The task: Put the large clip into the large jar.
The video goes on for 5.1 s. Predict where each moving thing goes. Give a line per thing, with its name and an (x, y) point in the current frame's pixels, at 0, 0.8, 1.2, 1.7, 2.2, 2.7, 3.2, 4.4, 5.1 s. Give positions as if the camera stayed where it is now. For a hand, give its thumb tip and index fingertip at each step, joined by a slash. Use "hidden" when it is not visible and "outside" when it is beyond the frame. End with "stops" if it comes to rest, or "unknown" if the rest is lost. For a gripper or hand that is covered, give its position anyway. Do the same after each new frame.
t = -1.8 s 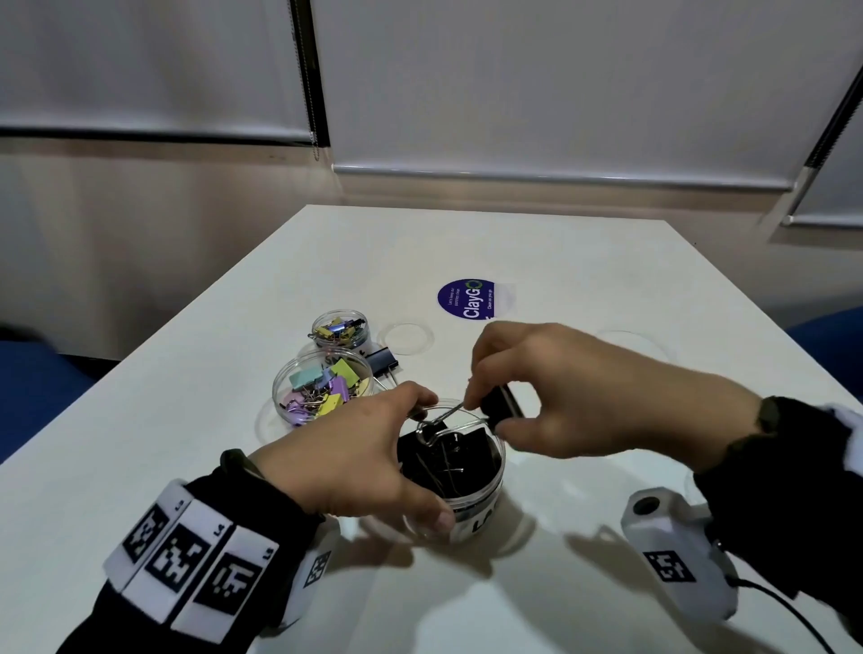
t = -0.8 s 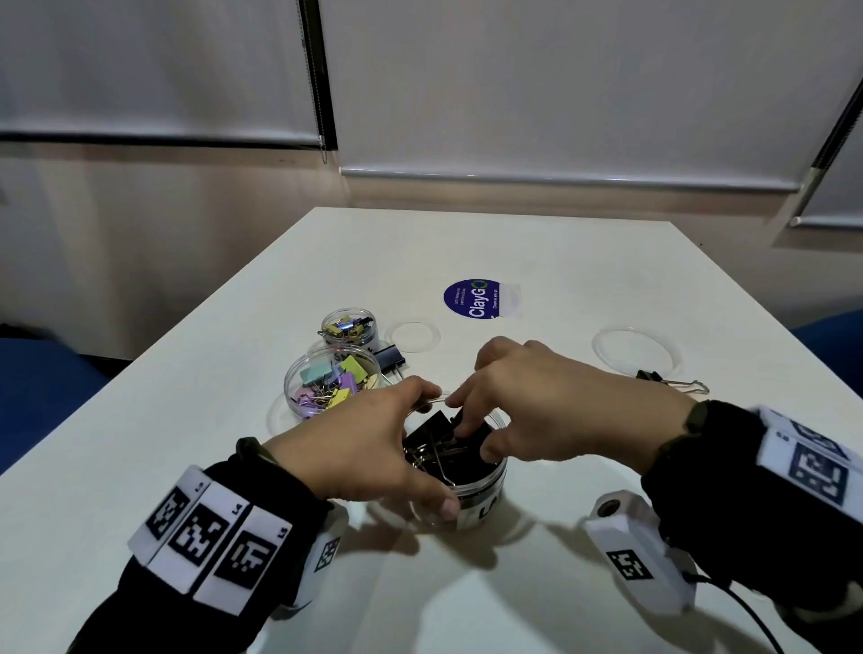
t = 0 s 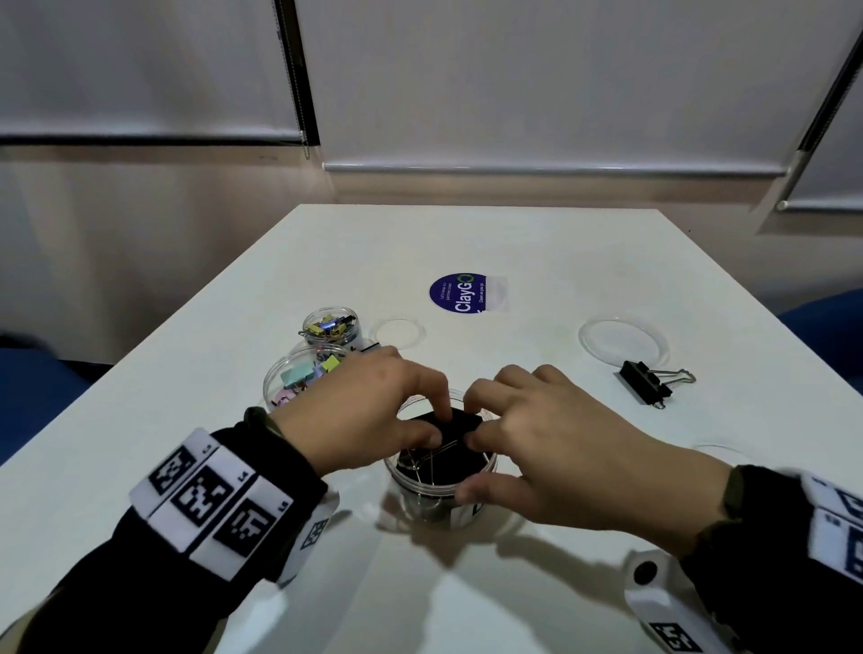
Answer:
large black binder clip: (450, 429) (442, 428) (436, 432) (433, 434) (427, 423) (397, 425) (428, 420) (429, 419) hidden
large black binder clip: (647, 383) (647, 383) (647, 383) (647, 383) (647, 383) (647, 383) (647, 383) (529, 352) (464, 451)
left hand: (447, 434)/(453, 412) (447, 413)/(440, 404) (442, 441)/(439, 422) (438, 470)/(415, 440) (436, 428)/(438, 421) (402, 394)/(409, 403) (430, 432)/(434, 400) (426, 430)/(439, 407) (418, 398)/(434, 396)
right hand: (453, 489)/(485, 468) (461, 492)/(478, 478) (465, 458)/(456, 439) (459, 405)/(399, 396) (446, 396)/(415, 396) (459, 364)/(432, 379) (456, 402)/(437, 396) (538, 349)/(485, 346) (494, 434)/(423, 457)

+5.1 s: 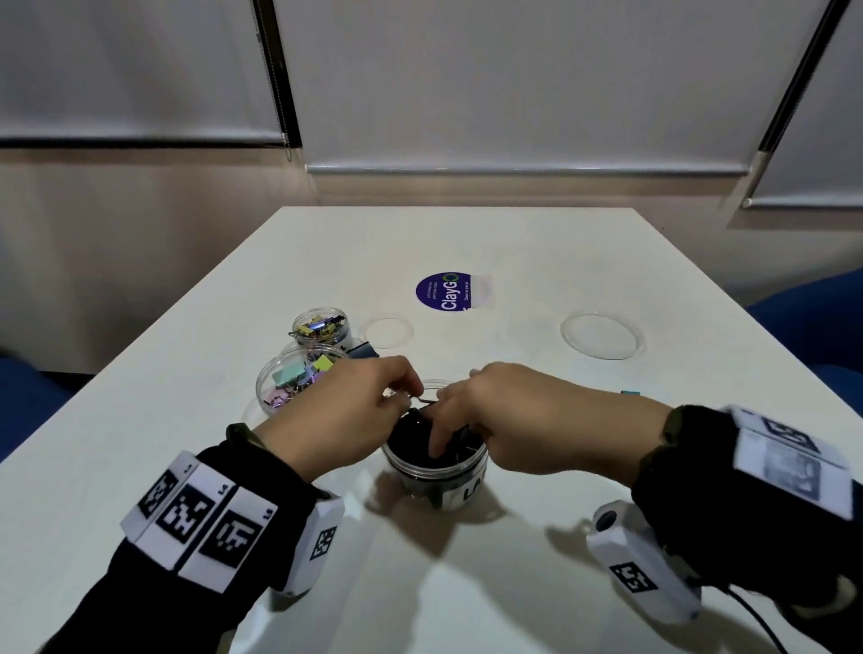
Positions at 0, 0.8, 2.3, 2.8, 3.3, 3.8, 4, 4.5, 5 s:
large clear jar of black clips: (438, 453) (458, 456) (427, 452) stops
small clear jar of colorful clips: (321, 330) (321, 330) (321, 330) (331, 320) (363, 292) (430, 350) (432, 355) (468, 340) (465, 341)
large black binder clip: (361, 351) (361, 351) (361, 351) (361, 351) (361, 351) (361, 351) (361, 351) (361, 351) (398, 349)
small teal binder clip: (630, 394) hidden (390, 392) (419, 348) (447, 305) (439, 318) hidden hidden hidden
left hand: (410, 393)/(425, 390) (472, 437)/(443, 398) (324, 355)/(319, 347) (349, 333)/(330, 306) (374, 292)/(365, 258) (441, 345)/(432, 313) (443, 354)/(436, 319) (398, 307)/(391, 331) (398, 339)/(391, 364)
right hand: (483, 424)/(416, 448) (633, 415)/(626, 406) (402, 398)/(381, 402) (445, 378)/(426, 389) (455, 317)/(440, 316) (456, 320)/(443, 315) (463, 346)/(436, 346) (497, 345)/(474, 346) (456, 348)/(447, 342)

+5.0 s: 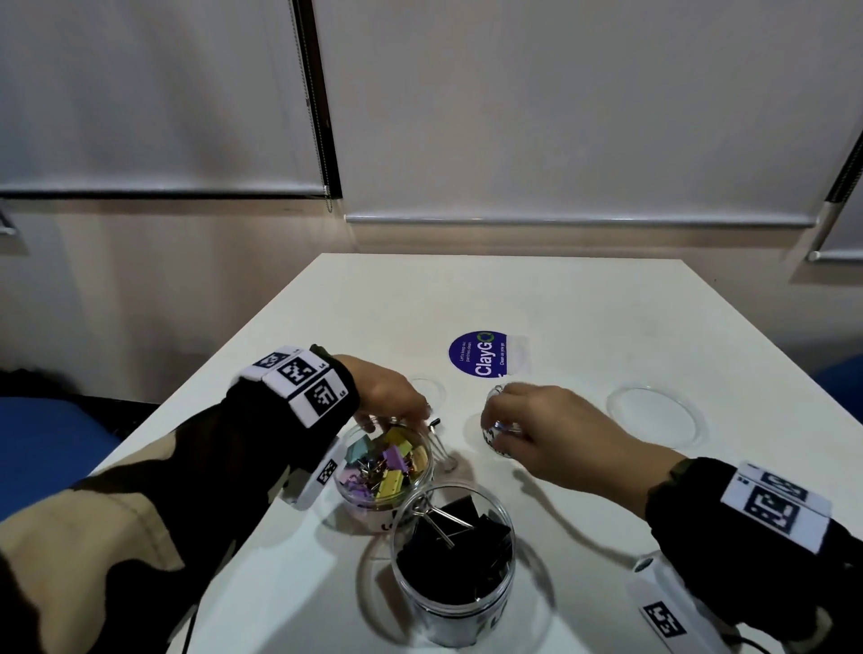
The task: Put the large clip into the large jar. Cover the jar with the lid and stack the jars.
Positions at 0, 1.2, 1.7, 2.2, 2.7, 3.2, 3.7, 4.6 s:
large clear jar of black clips: (453, 564) (453, 564) (453, 564) (453, 564) (499, 555) (541, 549) (540, 551) (529, 559)
small clear jar of colorful clips: (502, 423) (517, 415) stops
large clear lid: hidden outside outside outside outside outside outside (528, 506)
large black binder clip: (429, 429) (479, 416) (432, 504) (429, 492) hidden hidden hidden hidden
left hand: (429, 417)/(420, 442) (384, 471)/(408, 447) (418, 547)/(436, 505) (424, 519)/(435, 503) (522, 602)/(501, 468) (566, 586)/(541, 463) (554, 590)/(529, 464) (491, 593)/(479, 480)
right hand: (492, 436)/(482, 427) (490, 451)/(484, 418) (479, 552)/(461, 521) (470, 515)/(450, 499) (668, 568)/(644, 518) (751, 639)/(739, 564) outside/(753, 653) (496, 597)/(472, 462)

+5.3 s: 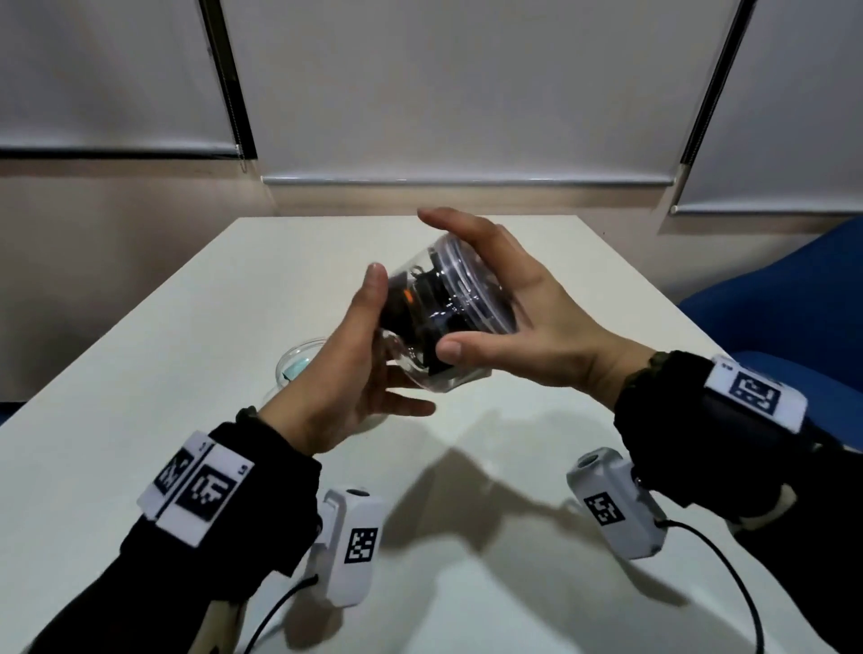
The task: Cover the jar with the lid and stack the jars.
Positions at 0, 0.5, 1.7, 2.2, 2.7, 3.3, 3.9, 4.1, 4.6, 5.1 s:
large clear jar of black clips: (442, 316) (466, 397) (491, 314) (529, 360) (536, 378) stops
medium clear jar of colorful clips: (302, 367) (302, 367) (302, 367) (302, 367) (320, 375) (340, 384) (344, 406) (340, 408) (333, 407) (341, 311)
large clear lid: (475, 287) (494, 376) (534, 290) (525, 332) (538, 367) stops
medium clear lid: (552, 326) (552, 326) (552, 326) (552, 326) (552, 326) (524, 243) (344, 356) (342, 373) (329, 378) (354, 268)
left hand: (385, 264)/(455, 296) (449, 319)/(519, 378) (454, 253)/(525, 312) (459, 288)/(447, 293) (446, 329)/(438, 319) (391, 375)/(356, 307) (317, 454)/(311, 376) (324, 437)/(317, 397) (303, 380)/(314, 388) (322, 253)/(401, 301)
right hand: (435, 342)/(429, 220) (476, 432)/(415, 306) (487, 314)/(498, 239) (494, 378)/(484, 311) (554, 341)/(551, 323) (532, 251)/(528, 232) (378, 335)/(342, 313) (355, 347)/(322, 326) (301, 430)/(297, 350) (319, 260)/(326, 233)

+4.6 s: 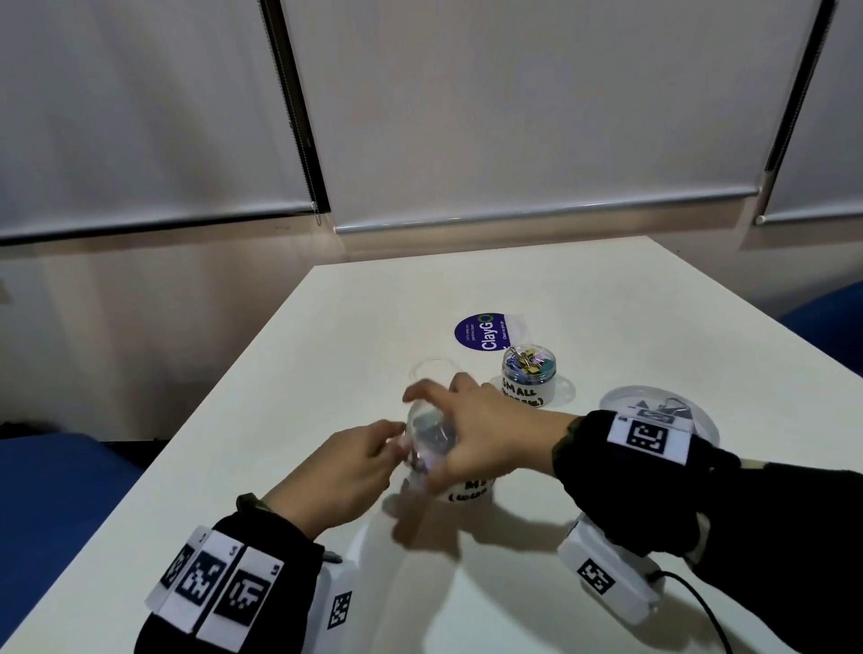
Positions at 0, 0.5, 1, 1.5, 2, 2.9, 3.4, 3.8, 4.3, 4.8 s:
large clear jar of black clips: (661, 426) (661, 426) (661, 426) (661, 426) (670, 436) (621, 388) (603, 371) (600, 382) (595, 387) (595, 387)
medium clear jar of colorful clips: (452, 461) (499, 368) (643, 331) (723, 367) (721, 362) (683, 321) (637, 297) (632, 304) (623, 305) (625, 297)
small clear jar of colorful clips: (529, 376) (529, 376) (529, 376) (529, 376) (529, 376) (529, 376) (529, 376) (529, 376) (533, 351) (530, 357)
large clear lid: (659, 413) (659, 413) (659, 413) (659, 413) (642, 396) (620, 375) (599, 357) (598, 370) stops
medium clear lid: (438, 429) (492, 320) (604, 287) (683, 354) (686, 344) (646, 307) (613, 290) (607, 301) (601, 298) (605, 293)
small clear lid: (436, 372) (436, 372) (436, 372) (436, 372) (436, 372) (436, 372) (436, 372) (441, 375) (449, 378) (457, 381)
left hand: (413, 432)/(420, 438) (436, 310)/(518, 353) (525, 289)/(597, 323) (614, 448)/(584, 393) (639, 442)/(602, 384) (581, 392)/(564, 341) (598, 380)/(551, 343) (572, 393)/(553, 345) (507, 352)/(501, 310) (445, 392)/(447, 389)
right hand: (416, 483)/(402, 400) (451, 323)/(437, 291) (548, 296)/(536, 265) (652, 447)/(628, 299) (648, 410)/(652, 330) (644, 344)/(615, 301) (626, 339)/(586, 293) (616, 354)/(588, 300) (614, 348)/(591, 277) (613, 323)/(609, 274)

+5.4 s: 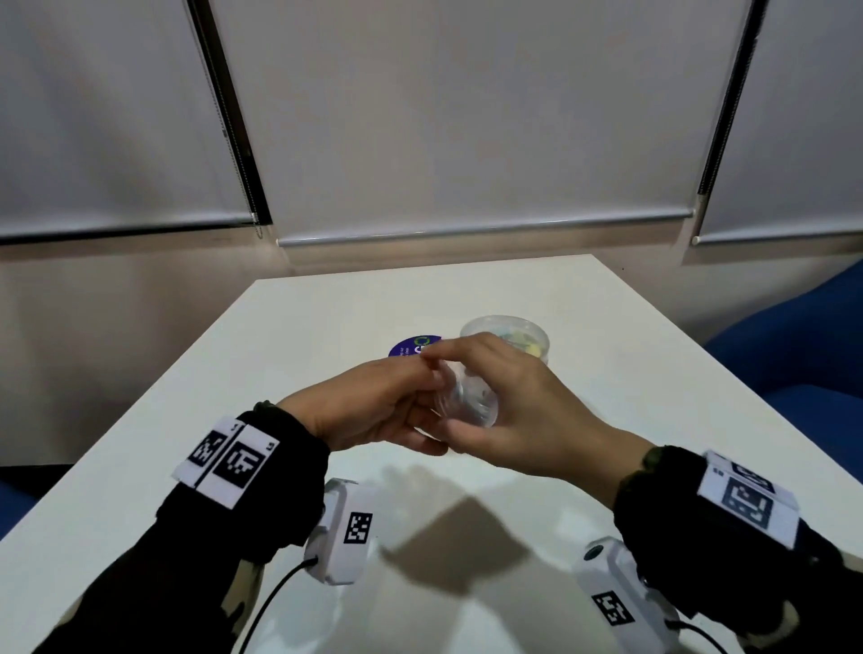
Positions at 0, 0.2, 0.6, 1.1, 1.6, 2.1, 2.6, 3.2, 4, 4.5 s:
small clear jar of colorful clips: (435, 397) (435, 397) (439, 395) (401, 371) (425, 423) (404, 446) (440, 460) (452, 396) (496, 315) (508, 318)
small clear lid: (467, 401) (493, 401) (523, 420) (506, 417) (432, 383) (418, 398) (451, 405) (458, 370) (504, 284) (506, 295)
left hand: (443, 383)/(470, 397) (414, 372)/(415, 358) (452, 420)/(432, 376) (422, 393)/(403, 354) (437, 459)/(459, 424) (421, 435)/(474, 403) (451, 421)/(509, 409) (488, 442)/(476, 406) (505, 351)/(479, 263) (488, 337)/(487, 275)
right hand: (441, 423)/(424, 354) (467, 434)/(464, 367) (502, 458)/(486, 390) (486, 461)/(473, 385) (414, 404)/(367, 362) (427, 397)/(373, 378) (467, 388)/(397, 378) (459, 369)/(435, 361) (501, 309)/(494, 266) (544, 339)/(510, 270)

